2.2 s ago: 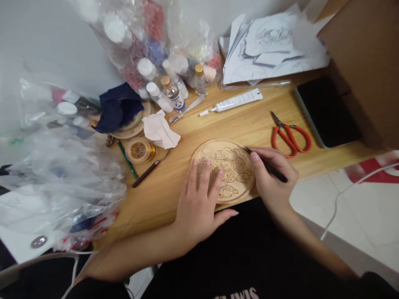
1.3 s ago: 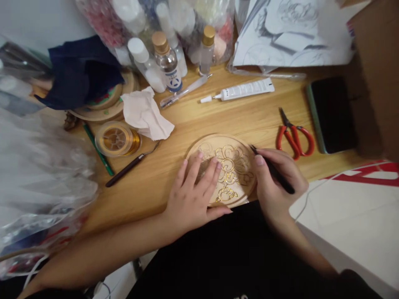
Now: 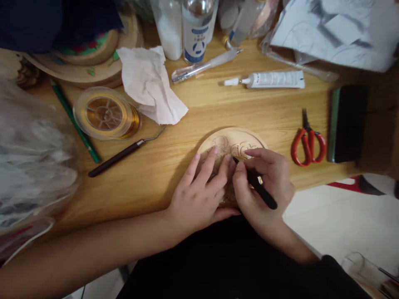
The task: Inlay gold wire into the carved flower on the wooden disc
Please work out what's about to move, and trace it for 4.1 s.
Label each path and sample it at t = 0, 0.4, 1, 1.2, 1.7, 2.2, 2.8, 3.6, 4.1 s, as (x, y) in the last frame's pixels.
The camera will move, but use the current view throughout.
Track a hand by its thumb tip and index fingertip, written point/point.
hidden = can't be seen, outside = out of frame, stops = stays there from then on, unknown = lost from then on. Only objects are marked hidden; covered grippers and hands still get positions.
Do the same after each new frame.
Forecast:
black tweezers: (256, 184) (253, 183) (248, 182) (249, 182) (254, 182) (255, 185) (276, 175) (290, 166) (276, 155)
right hand: (239, 166)/(242, 156) (233, 166)/(241, 151) (230, 165)/(231, 158) (232, 164)/(230, 159) (235, 168)/(230, 165) (238, 170)/(233, 178) (249, 166)/(254, 163) (267, 170)/(259, 164) (262, 160)/(245, 160)

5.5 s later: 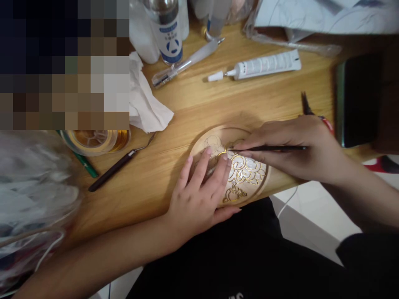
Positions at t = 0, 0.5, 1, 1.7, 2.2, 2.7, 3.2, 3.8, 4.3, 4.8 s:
black tweezers: (267, 149) (267, 151) (268, 151) (267, 151) (268, 155) (269, 154) (266, 163) (258, 172) (297, 162) (304, 172)
round wooden disc with flower pattern: (229, 166) (229, 166) (229, 166) (229, 166) (229, 166) (229, 166) (229, 166) (229, 166) (229, 166) (236, 171)
left hand: (243, 206)/(229, 164) (244, 207)/(229, 163) (245, 207)/(230, 162) (242, 205)/(230, 164) (242, 205)/(230, 164) (242, 204)/(230, 163) (241, 204)/(230, 164) (243, 205)/(230, 163) (250, 214)/(229, 162) (250, 201)/(230, 156)
right hand: (245, 159)/(236, 155) (246, 160)/(233, 156) (247, 160)/(235, 154) (239, 156)/(234, 152) (243, 159)/(236, 153) (241, 156)/(237, 150) (241, 157)/(237, 153) (238, 165)/(233, 156) (271, 153)/(277, 145) (275, 163)/(283, 154)

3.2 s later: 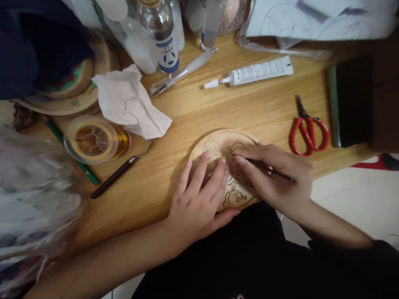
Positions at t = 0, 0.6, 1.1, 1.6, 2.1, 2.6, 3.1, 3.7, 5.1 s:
black tweezers: (262, 166) (255, 175) (293, 164) (300, 174) (287, 172) (262, 172) (256, 175) (256, 173) (256, 166)
left hand: (241, 207)/(229, 167) (243, 208)/(229, 166) (250, 217)/(228, 165) (249, 204)/(228, 160) (233, 206)/(221, 168) (234, 209)/(222, 169) (233, 207)/(221, 169) (231, 204)/(221, 169) (234, 208)/(224, 168)
right hand: (238, 161)/(234, 157) (236, 168)/(230, 160) (268, 156)/(273, 149) (271, 165)/(278, 157) (260, 165)/(264, 156) (240, 169)/(235, 165) (234, 172)/(228, 169) (235, 171)/(230, 167) (235, 169)/(228, 164)

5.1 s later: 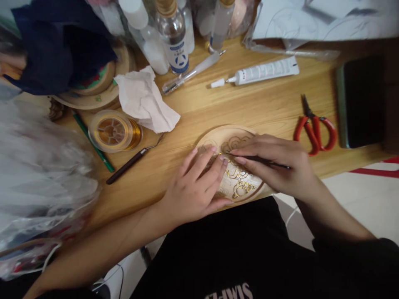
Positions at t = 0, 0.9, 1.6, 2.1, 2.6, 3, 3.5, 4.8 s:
black tweezers: (257, 159) (258, 154) (261, 143) (260, 142) (260, 144) (259, 141) (259, 146) (260, 156)
right hand: (238, 163)/(230, 157) (239, 161)/(231, 156) (244, 154)/(232, 149) (243, 153)/(232, 149) (245, 154)/(232, 151) (243, 152)/(232, 149) (236, 153)/(231, 149) (239, 150)/(234, 148)

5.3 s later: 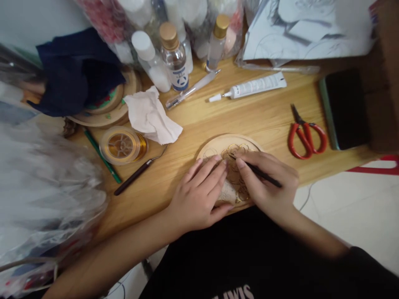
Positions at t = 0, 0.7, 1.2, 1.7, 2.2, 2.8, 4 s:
black tweezers: (256, 170) (252, 174) stops

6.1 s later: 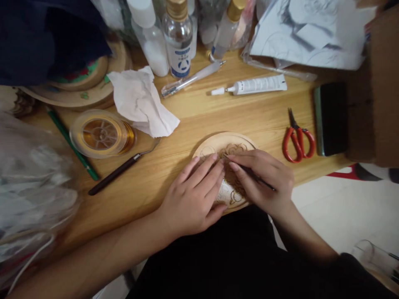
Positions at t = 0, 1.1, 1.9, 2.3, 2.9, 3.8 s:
black tweezers: (251, 173) (253, 175) (250, 176) (274, 180) (280, 182) (255, 190)
left hand: (228, 202)/(225, 171) (229, 201)/(225, 170) (229, 203)/(226, 170) (225, 200)/(226, 169) (232, 192)/(228, 171) (218, 184)/(222, 164)
right hand: (232, 167)/(227, 162) (235, 166)/(232, 164) (235, 166)/(229, 164) (254, 169)/(253, 165) (260, 172)/(263, 166) (240, 185)/(238, 180)

